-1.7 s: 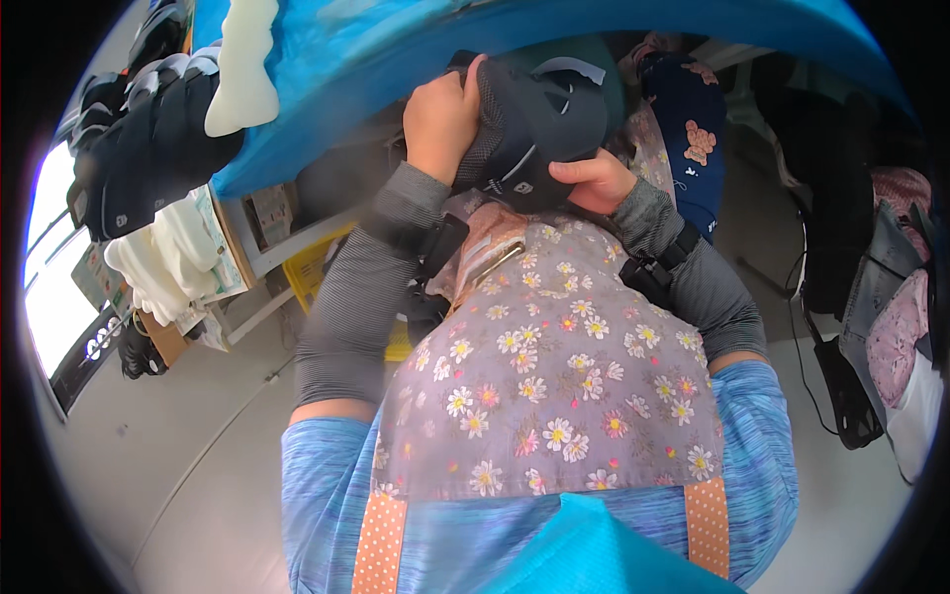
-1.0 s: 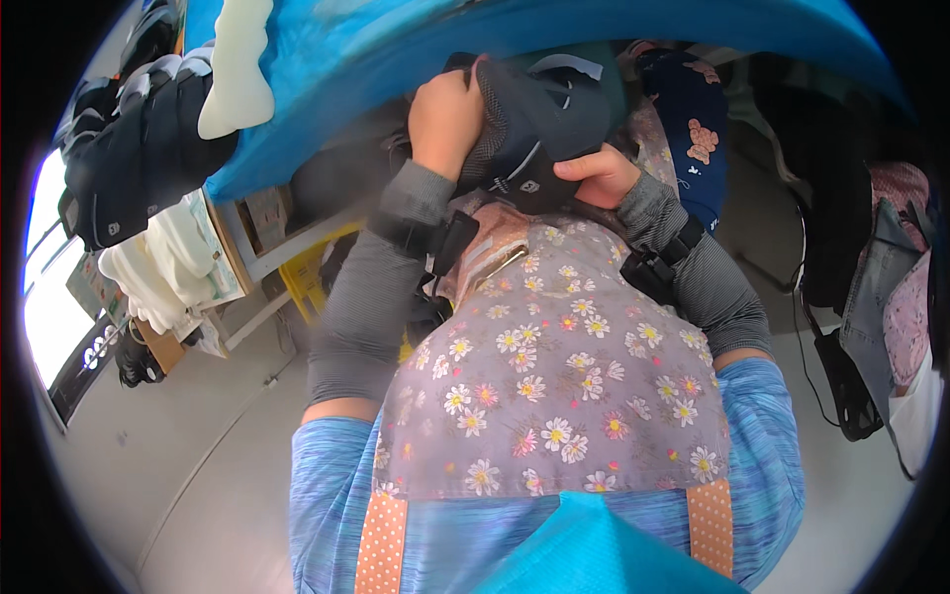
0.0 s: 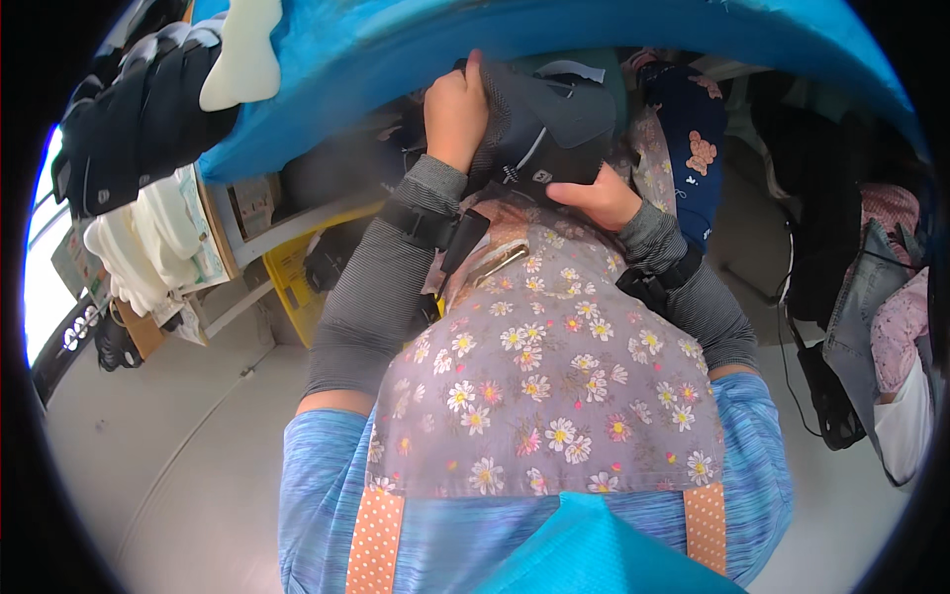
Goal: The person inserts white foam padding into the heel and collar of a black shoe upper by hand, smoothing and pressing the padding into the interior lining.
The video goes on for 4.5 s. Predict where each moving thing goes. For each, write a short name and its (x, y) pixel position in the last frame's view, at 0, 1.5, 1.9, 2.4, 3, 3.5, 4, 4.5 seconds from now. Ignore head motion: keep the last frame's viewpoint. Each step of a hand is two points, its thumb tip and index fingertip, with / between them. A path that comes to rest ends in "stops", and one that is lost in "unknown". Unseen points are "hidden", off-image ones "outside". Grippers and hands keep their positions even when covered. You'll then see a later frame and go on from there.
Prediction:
black shoe upper: (540, 131) (521, 128) (531, 132) (534, 134) (543, 140) stops
left hand: (479, 77)/(474, 75) (470, 57)/(440, 78) (512, 56)/(483, 75) (503, 54)/(470, 85) (491, 80)/(509, 43) (503, 64)/(479, 91) (503, 62)/(492, 72) (494, 62)/(485, 76)
right hand: (548, 191)/(531, 155) (563, 159)/(539, 131) (563, 166)/(542, 138) (574, 176)/(549, 146) stops

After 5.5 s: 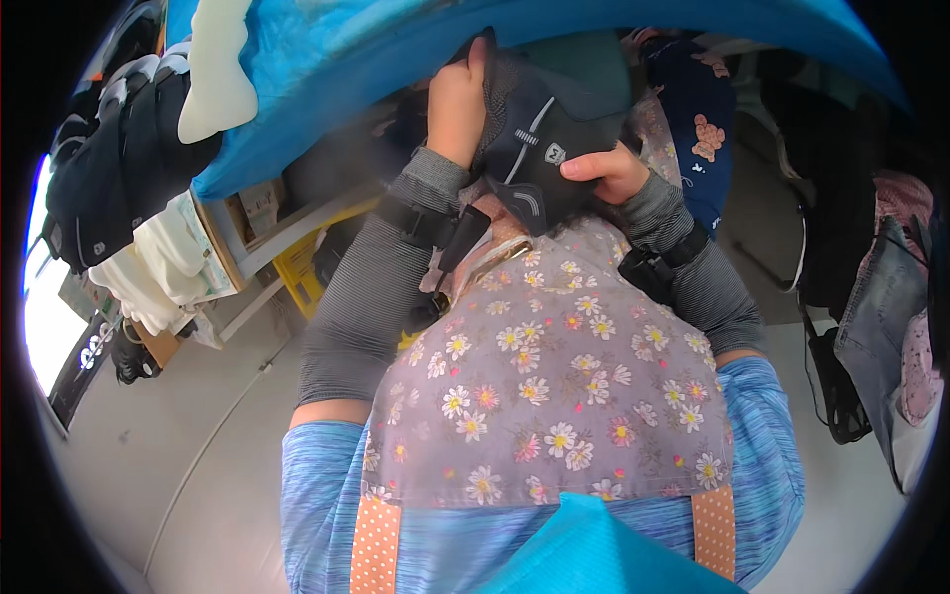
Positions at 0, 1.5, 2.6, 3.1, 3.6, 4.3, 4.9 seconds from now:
black shoe upper: (540, 131) (513, 124) (534, 112) (522, 112) (528, 119) stops
left hand: (481, 41)/(482, 77) (383, 204)/(456, 192) (512, 79)/(467, 94) (492, 69)/(491, 41) (509, 76)/(462, 58) (509, 71)/(477, 70) (509, 69)/(487, 70)
right hand: (567, 171)/(540, 142) (571, 172)/(558, 130) (595, 161)/(563, 124) (610, 160)/(566, 113) (605, 142)/(561, 105) (613, 142)/(563, 110) (606, 137)/(558, 112)

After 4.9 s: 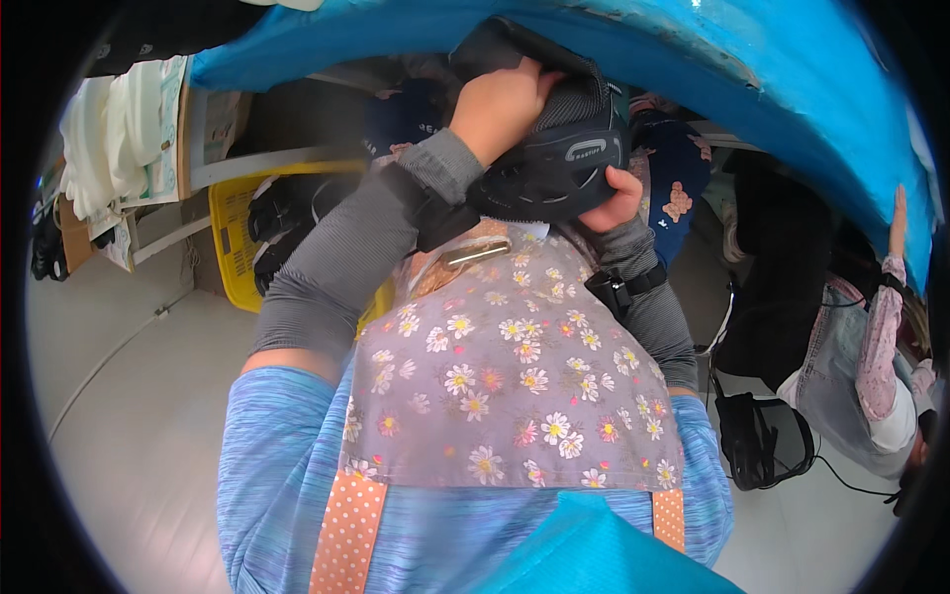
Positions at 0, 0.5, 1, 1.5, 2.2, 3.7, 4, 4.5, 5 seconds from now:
black shoe upper: (552, 134) (559, 131) (566, 135) (565, 137) (565, 135) (569, 131) (567, 134) (572, 133) (595, 96)
left hand: (560, 80)/(536, 74) (565, 80)/(546, 71) (577, 73)/(557, 62) (561, 75)/(545, 69) (564, 87)/(543, 78) (546, 90)/(546, 86) (544, 89)/(544, 89) (558, 90)/(546, 95) (490, 42)/(497, 19)
right hand: (611, 169)/(572, 135) (618, 172)/(577, 138) (635, 180)/(594, 138) (623, 170)/(582, 140) (622, 174)/(590, 141) (624, 170)/(593, 139) (621, 170)/(593, 141) (643, 153)/(605, 129) (754, 182)/(703, 102)

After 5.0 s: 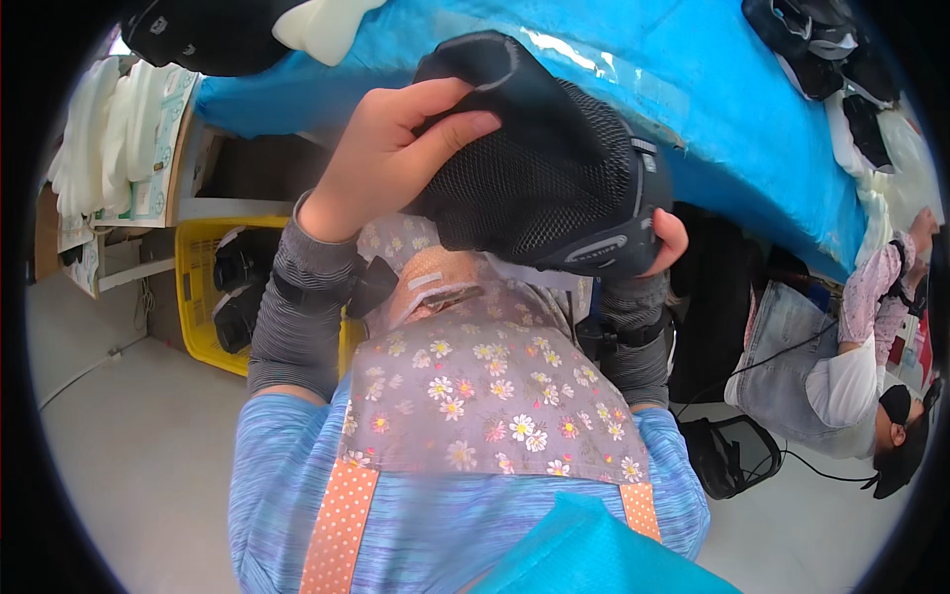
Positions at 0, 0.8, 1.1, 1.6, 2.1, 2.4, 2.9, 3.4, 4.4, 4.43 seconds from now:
black shoe upper: (543, 166) (764, 220) (677, 257) (618, 253) (618, 264) (610, 264) (602, 243) (596, 249) (610, 247) (609, 247)
left hand: (477, 127)/(482, 109) (758, 189)/(723, 154) (695, 219)/(651, 196) (671, 165)/(642, 137) (672, 173)/(633, 152) (655, 176)/(618, 158) (663, 143)/(632, 124) (613, 156)/(601, 143) (607, 161)/(585, 154) (605, 164)/(582, 158)
right hand: (670, 221)/(627, 164) (764, 342)/(771, 247) (651, 256)/(694, 199) (565, 284)/(592, 218) (557, 301)/(567, 234) (564, 294)/(568, 227) (569, 279)/(573, 217) (577, 279)/(574, 222) (594, 280)/(584, 228) (593, 280)/(583, 227)

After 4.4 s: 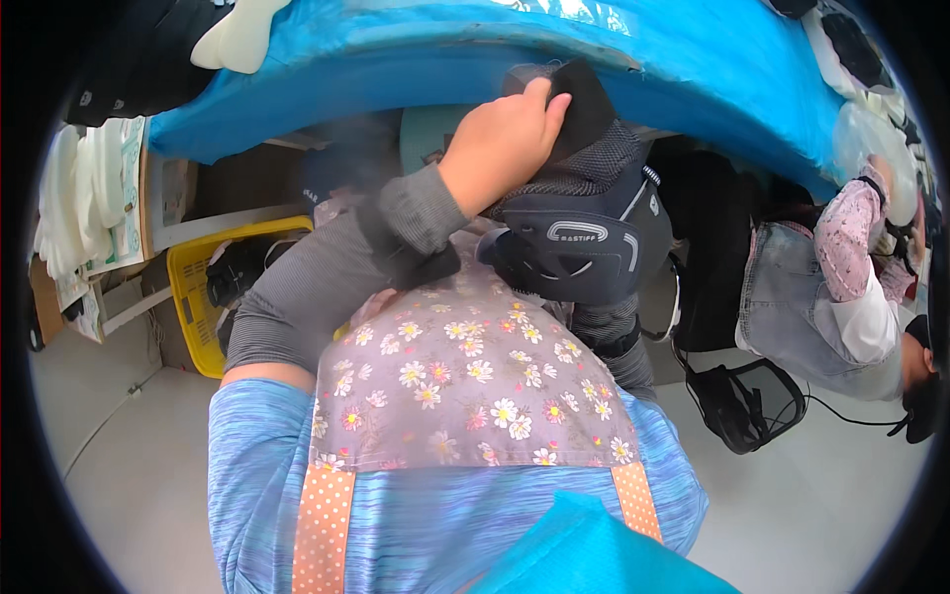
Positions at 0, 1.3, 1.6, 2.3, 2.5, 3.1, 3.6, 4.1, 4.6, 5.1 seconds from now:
black shoe upper: (582, 199) (634, 193) (637, 186) (656, 175) (649, 173) (603, 162) (594, 173) (586, 183) (576, 132) (542, 150)
left hand: (564, 107)/(539, 105) (590, 232)/(584, 170) (593, 226)/(595, 193) (607, 247)/(579, 200) (627, 269)/(597, 225) (539, 268)/(558, 209) (567, 146)/(586, 70) (599, 72)/(582, 71) (582, 46)/(557, 46) (526, 70)/(507, 76)

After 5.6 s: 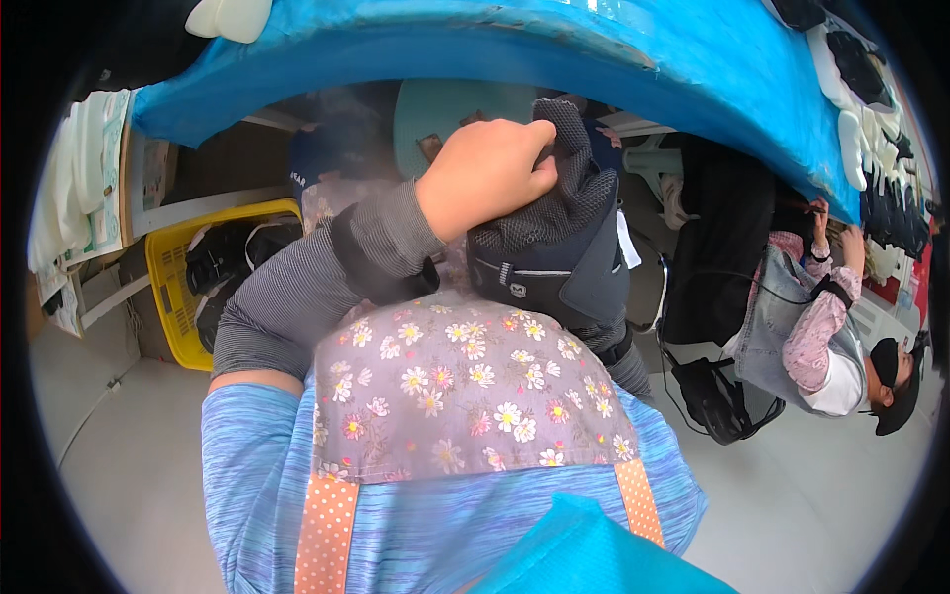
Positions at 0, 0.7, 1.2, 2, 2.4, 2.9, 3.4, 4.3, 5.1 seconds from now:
black shoe upper: (557, 226) (598, 239) (623, 248) (603, 239) (621, 238) (602, 240) (598, 220) (610, 201) (657, 160)
left hand: (548, 166)/(537, 143) (638, 239)/(643, 216) (623, 271)/(635, 204) (604, 201)/(601, 197) (615, 251)/(603, 217) (610, 268)/(601, 239) (590, 283)/(587, 249) (629, 232)/(610, 220) (432, 56)/(512, 34)

